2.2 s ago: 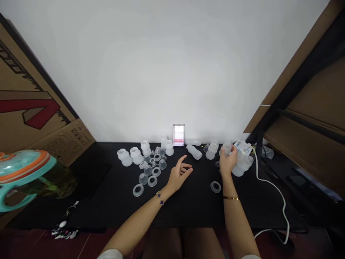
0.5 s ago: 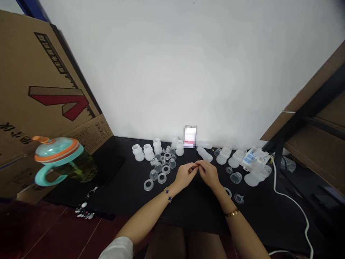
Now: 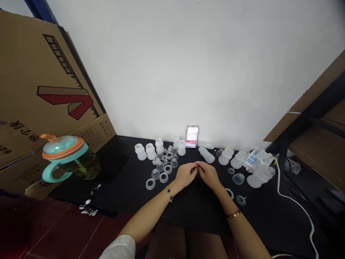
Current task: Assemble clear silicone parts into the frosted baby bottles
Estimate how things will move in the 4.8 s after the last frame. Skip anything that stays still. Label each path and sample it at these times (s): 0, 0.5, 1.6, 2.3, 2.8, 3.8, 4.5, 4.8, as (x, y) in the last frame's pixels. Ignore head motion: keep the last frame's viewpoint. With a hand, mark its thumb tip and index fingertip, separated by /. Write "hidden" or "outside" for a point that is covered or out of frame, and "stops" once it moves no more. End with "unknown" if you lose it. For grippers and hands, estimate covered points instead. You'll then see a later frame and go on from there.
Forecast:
clear silicone nipple: hidden hidden (191, 161) (196, 158) (197, 158) stops
frosted bottle collar ring: (169, 155) (169, 155) (169, 155) (169, 155) (169, 155) hidden (191, 155) (191, 155)
left hand: (197, 168)/(199, 169) (186, 157)/(188, 156) (190, 156)/(190, 156) (194, 159)/(191, 152) (196, 163)/(195, 159) (180, 158)/(180, 159) (191, 156)/(186, 151) (190, 154)/(187, 151)
right hand: (201, 167)/(194, 163) (200, 166)/(193, 162) (196, 166)/(193, 160) (200, 162)/(198, 161) (200, 162)/(198, 162) (201, 161)/(199, 162) stops

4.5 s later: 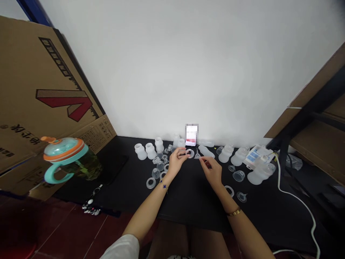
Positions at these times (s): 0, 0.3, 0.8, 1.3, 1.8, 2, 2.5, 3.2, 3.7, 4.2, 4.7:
frosted bottle collar ring: (190, 153) (191, 153) (191, 153) (192, 154) (191, 154) (191, 154) (191, 154) (194, 156) (194, 157) stops
left hand: (190, 155)/(186, 150) (190, 153)/(187, 150) (190, 154)/(188, 150) (190, 154)/(188, 152) (190, 153)/(188, 151) (189, 153)/(188, 151) (189, 153)/(188, 152) (192, 155)/(191, 153) (193, 157)/(191, 155) stops

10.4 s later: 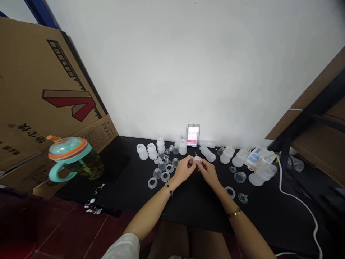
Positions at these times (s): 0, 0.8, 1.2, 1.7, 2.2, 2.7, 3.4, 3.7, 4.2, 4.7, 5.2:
left hand: (196, 163)/(196, 162) (196, 163)/(196, 163) (196, 163)/(195, 163) (196, 163)/(195, 164) (196, 163)/(195, 164) (196, 164)/(194, 165) (196, 164)/(193, 166) (195, 163)/(193, 164) (195, 162)/(194, 166) (195, 163)/(192, 168) (195, 161)/(196, 160)

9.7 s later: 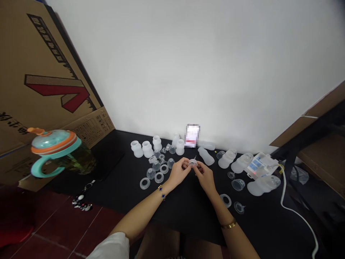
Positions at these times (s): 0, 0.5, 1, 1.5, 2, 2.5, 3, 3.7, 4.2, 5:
left hand: (191, 165)/(191, 164) (192, 165)/(192, 166) (191, 166)/(189, 169) (191, 166)/(188, 170) (191, 166)/(188, 170) (192, 166)/(188, 171) (191, 166)/(188, 171) (190, 165)/(188, 170) (189, 165)/(188, 166) (191, 165)/(191, 168)
right hand: (193, 165)/(192, 163) (193, 166)/(191, 164) (193, 166)/(190, 168) (193, 166)/(191, 169) (193, 166)/(192, 170) (193, 166)/(193, 172) (193, 166)/(193, 172) (192, 166)/(192, 171) (192, 167)/(190, 166) (193, 166)/(191, 166)

